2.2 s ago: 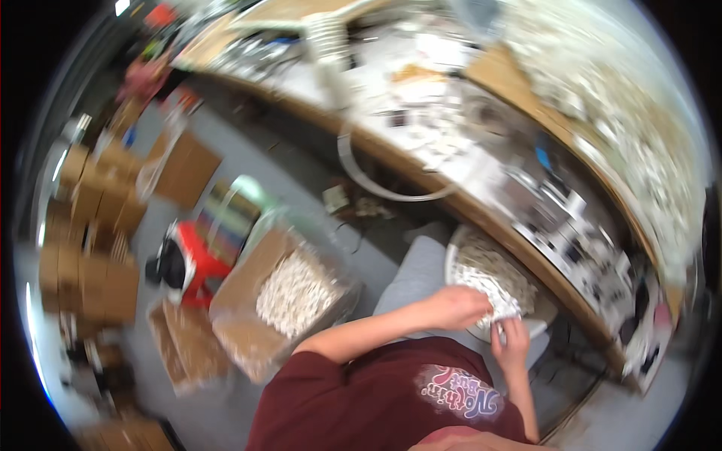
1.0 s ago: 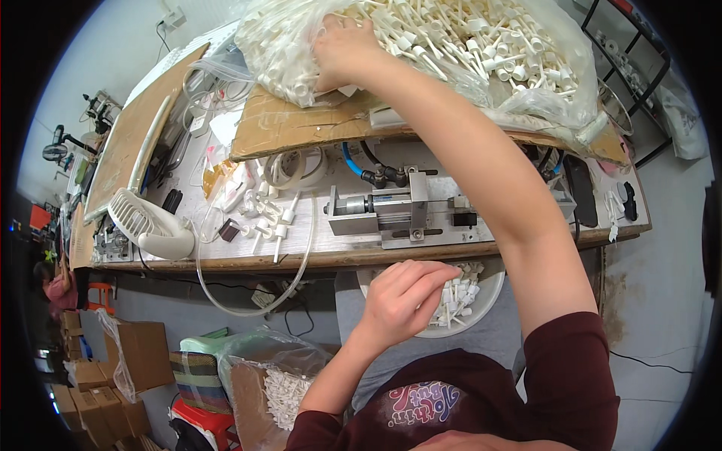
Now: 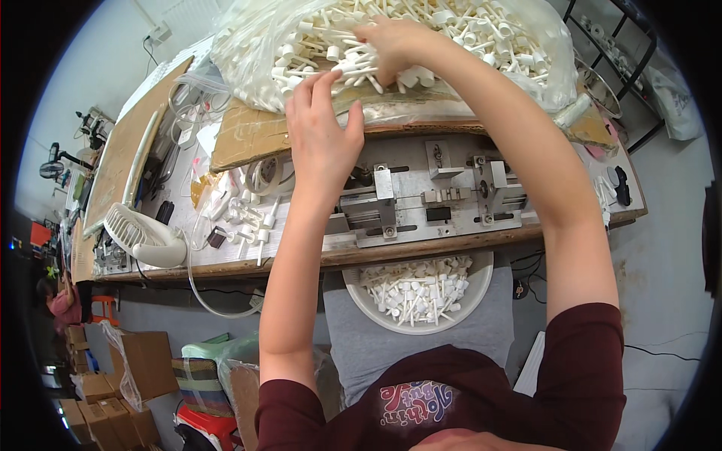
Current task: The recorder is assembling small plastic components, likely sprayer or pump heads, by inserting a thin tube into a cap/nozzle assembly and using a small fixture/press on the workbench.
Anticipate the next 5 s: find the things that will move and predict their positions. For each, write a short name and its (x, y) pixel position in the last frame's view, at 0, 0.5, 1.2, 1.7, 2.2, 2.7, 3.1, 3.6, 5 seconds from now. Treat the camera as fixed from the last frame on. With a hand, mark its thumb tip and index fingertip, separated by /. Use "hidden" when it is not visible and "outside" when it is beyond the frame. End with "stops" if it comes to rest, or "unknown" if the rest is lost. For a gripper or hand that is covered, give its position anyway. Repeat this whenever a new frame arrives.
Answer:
white plastic cap with stem: hidden hidden (448, 77) (518, 138) (443, 218) (437, 198) (443, 211) hidden hidden
white plastic cap with stem: hidden hidden hidden (416, 98) (402, 179) (414, 211) (417, 222) (436, 193) hidden
white plastic cap with stem: hidden hidden hidden hidden hidden hidden hidden (452, 70) (437, 191)
left hand: (354, 105)/(338, 74) (387, 88)/(382, 65) (426, 96)/(419, 78) (412, 107)/(414, 79) (412, 213)/(411, 189) (417, 249)/(420, 223) (420, 259)/(421, 231) (439, 237)/(442, 219) (429, 79)/(439, 66)
right hand: (393, 80)/(363, 39) (430, 61)/(423, 18) (456, 82)/(463, 74) (521, 163)/(519, 136) (445, 252)/(450, 234) (447, 235)/(449, 229) (445, 189)/(452, 165) (459, 85)/(457, 64) (444, 239)/(442, 224)

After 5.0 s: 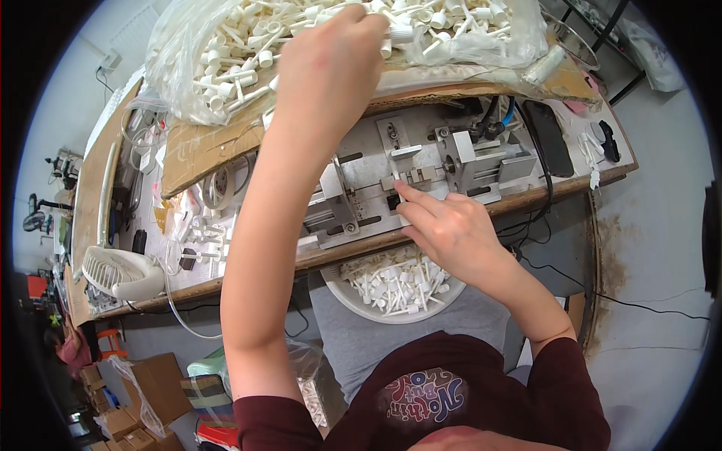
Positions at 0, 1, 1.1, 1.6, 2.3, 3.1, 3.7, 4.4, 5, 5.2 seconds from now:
white plastic cap with stem: (385, 45) (398, 173) (397, 173) hidden hidden hidden hidden hidden hidden hidden
white plastic cap with stem: hidden (382, 34) (395, 25) (451, 35) (475, 22) (401, 196) (401, 196) (398, 179) hidden hidden
white plastic cap with stem: hidden hidden hidden hidden hidden (433, 181) (455, 166) (457, 184) (399, 203) (398, 181)
white plastic cap with stem: hidden hidden hidden hidden hidden hidden (486, 160) (488, 175) (469, 189) (468, 189)
left hand: (365, 52)/(375, 35) (407, 228)/(407, 207) (408, 226)/(410, 206) (417, 184)/(405, 153) (426, 164)/(410, 121) (363, 189)/(380, 162) (410, 232)/(413, 211) (409, 229)/(410, 206) (409, 235)/(404, 213) (410, 228)/(409, 208)
right hand: (412, 227)/(408, 212) (395, 39)/(382, 27) (411, 32)/(395, 15) (445, 51)/(441, 31) (473, 34)/(471, 17) (439, 206)/(421, 168) (474, 189)/(472, 153) (475, 205)/(473, 172) (460, 214)/(455, 185) (475, 217)/(470, 192)

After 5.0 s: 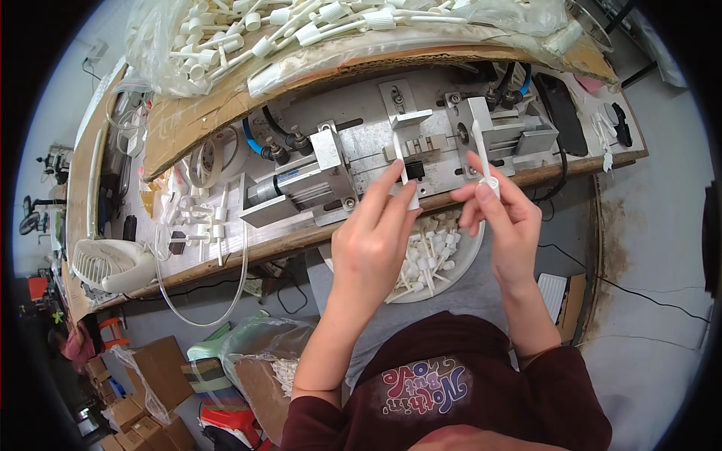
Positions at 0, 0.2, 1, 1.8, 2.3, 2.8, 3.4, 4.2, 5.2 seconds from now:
white plastic cap with stem: (405, 175) (403, 150) hidden hidden hidden hidden hidden hidden hidden
white plastic cap with stem: (484, 161) (484, 161) (409, 178) (401, 143) hidden hidden hidden hidden hidden
white plastic cap with stem: hidden hidden hidden (297, 37) (332, 91) (400, 163) (403, 151) (411, 167) hidden
white plastic cap with stem: hidden hidden hidden hidden hidden (460, 65) (505, 150) (455, 216) (415, 174)
white plastic cap with stem: hidden hidden hidden hidden hidden (455, 8) (491, 81) (465, 134) (498, 108)
left hand: (415, 211)/(411, 186) (416, 203)/(415, 181) (331, 31)/(335, 19) (305, 45)/(309, 28) (362, 142)/(335, 109) (419, 208)/(419, 191) (411, 203)/(419, 184) (445, 239)/(444, 198) (405, 213)/(403, 195)
right hand: (474, 189)/(467, 156) (492, 194)/(485, 165) (426, 218)/(418, 195) (415, 201)/(410, 181) (424, 15)/outside (465, 56)/(443, 35) (506, 131)/(482, 105) (464, 206)/(453, 168) (486, 164)/(484, 139)

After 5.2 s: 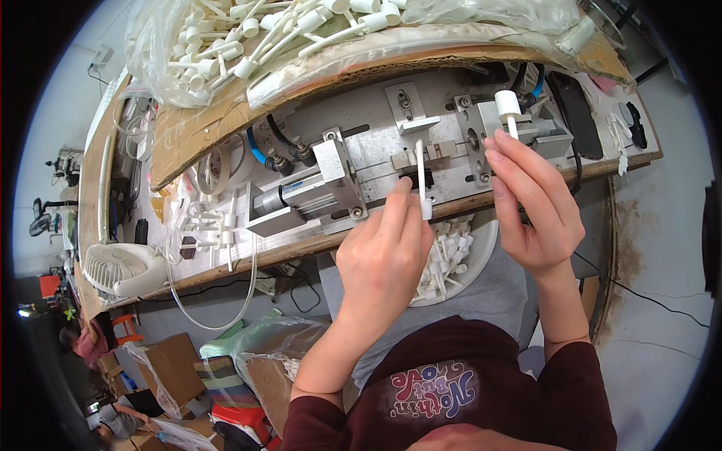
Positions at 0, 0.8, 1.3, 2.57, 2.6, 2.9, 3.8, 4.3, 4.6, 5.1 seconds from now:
white plastic cap with stem: (423, 183) (410, 156) (415, 190) hidden hidden hidden hidden hidden hidden hidden
white plastic cap with stem: (509, 115) (511, 128) (468, 218) (411, 198) (411, 198) hidden hidden hidden hidden hidden
white plastic cap with stem: hidden hidden hidden (415, 50) (427, 61) (421, 168) (414, 170) hidden hidden hidden
white plastic cap with stem: hidden hidden hidden (247, 54) (247, 54) (263, 50) (367, 181) (411, 156) (411, 154) (412, 162)
white plastic cap with stem: hidden hidden hidden hidden hidden hidden hidden hidden (392, 16) (417, 16)
left hand: (413, 222)/(411, 204) (413, 212)/(406, 210) (451, 270)/(455, 231) (336, 134)/(315, 112) (307, 114)/(289, 95) (266, 61)/(261, 47) (378, 224)/(373, 188) (421, 212)/(423, 189) (423, 213)/(420, 188) (427, 216)/(425, 191)
right hand: (496, 174)/(493, 149) (521, 183)/(516, 153) (478, 186)/(462, 168) (428, 65)/(411, 34) (439, 87)/(424, 52) (434, 211)/(435, 195) (427, 199)/(421, 171) (384, 23)/(395, 6) (378, 26)/(399, 11) (408, 31)/(409, 5)

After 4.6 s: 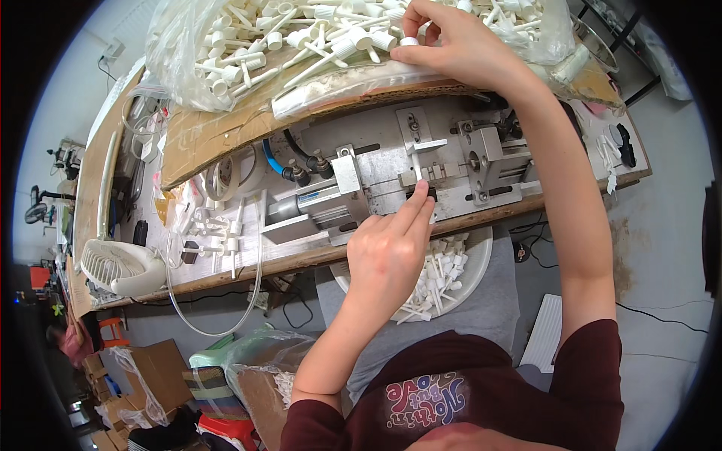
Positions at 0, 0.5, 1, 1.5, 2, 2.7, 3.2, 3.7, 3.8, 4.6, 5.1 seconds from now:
white plastic cap with stem: (408, 43) (431, 45) (401, 177) (421, 180) (418, 171) hidden hidden hidden hidden hidden hidden
white plastic cap with stem: hidden (447, 35) (447, 182) (467, 191) (464, 196) (417, 167) (426, 199) hidden hidden hidden hidden
white plastic cap with stem: hidden hidden hidden hidden hidden (343, 46) (307, 68) (409, 177) (415, 182) (414, 164) hidden
white plastic cap with stem: hidden hidden hidden hidden hidden hidden hidden hidden hidden (475, 42) (461, 210)
white plastic cap with stem: hidden hidden hidden hidden hidden hidden hidden hidden hidden (509, 23) (488, 175)
white plastic cap with stem: hidden hidden hidden hidden hidden hidden hidden hidden hidden (447, 32) (439, 201)
white plastic cap with stem: hidden hidden hidden hidden hidden hidden hidden hidden hidden (551, 9) (519, 152)
left hand: (426, 227)/(425, 204) (430, 231)/(430, 207) (433, 215)/(430, 184) (423, 239)/(427, 209) (427, 227)/(429, 205) (330, 57)/(328, 40) (317, 95)/(296, 71) (417, 232)/(419, 211) (426, 234)/(427, 212) (427, 228)/(427, 205) (451, 255)/(461, 222)
right hand: (396, 52)/(414, 39) (423, 59)/(425, 34) (433, 221)/(423, 175) (457, 235)/(463, 200) (465, 238)/(467, 210) (437, 224)/(431, 210) (420, 162)/(427, 138) (387, 33)/(388, 21) (406, 35)/(410, 21) outside/(482, 13) (482, 127)/(462, 168)

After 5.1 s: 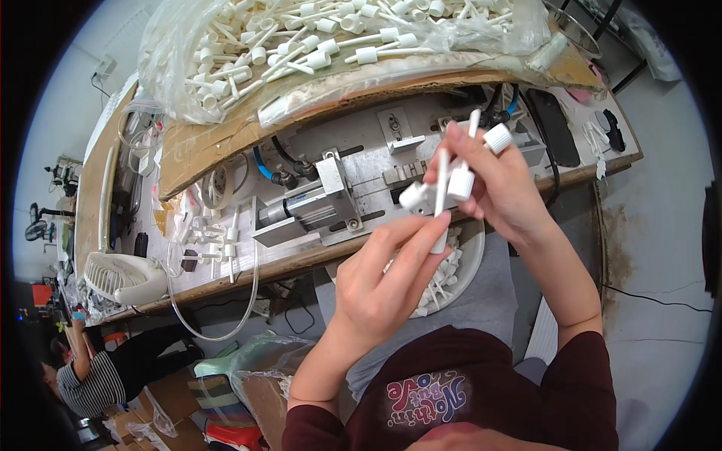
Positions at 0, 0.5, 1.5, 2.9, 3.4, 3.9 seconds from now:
white plastic cap with stem: (440, 203) (400, 171) hidden hidden hidden hidden
white plastic cap with stem: (464, 167) (493, 170) (402, 178) hidden hidden hidden
white plastic cap with stem: (417, 195) (452, 188) (470, 174) (400, 171) (401, 226) hidden
white plastic cap with stem: (493, 142) (524, 151) (507, 159) (474, 196) (413, 196) (401, 174)
left hand: (435, 247)/(439, 214) (414, 223)/(413, 201) (414, 227)/(412, 206) (415, 222)/(414, 202) (376, 60)/(372, 49) (382, 72)/(371, 52)
right hand: (454, 122)/(439, 163) (495, 125)/(478, 168) (472, 162)/(459, 158) (462, 227)/(465, 183) (423, 236)/(424, 215) (413, 223)/(416, 211)

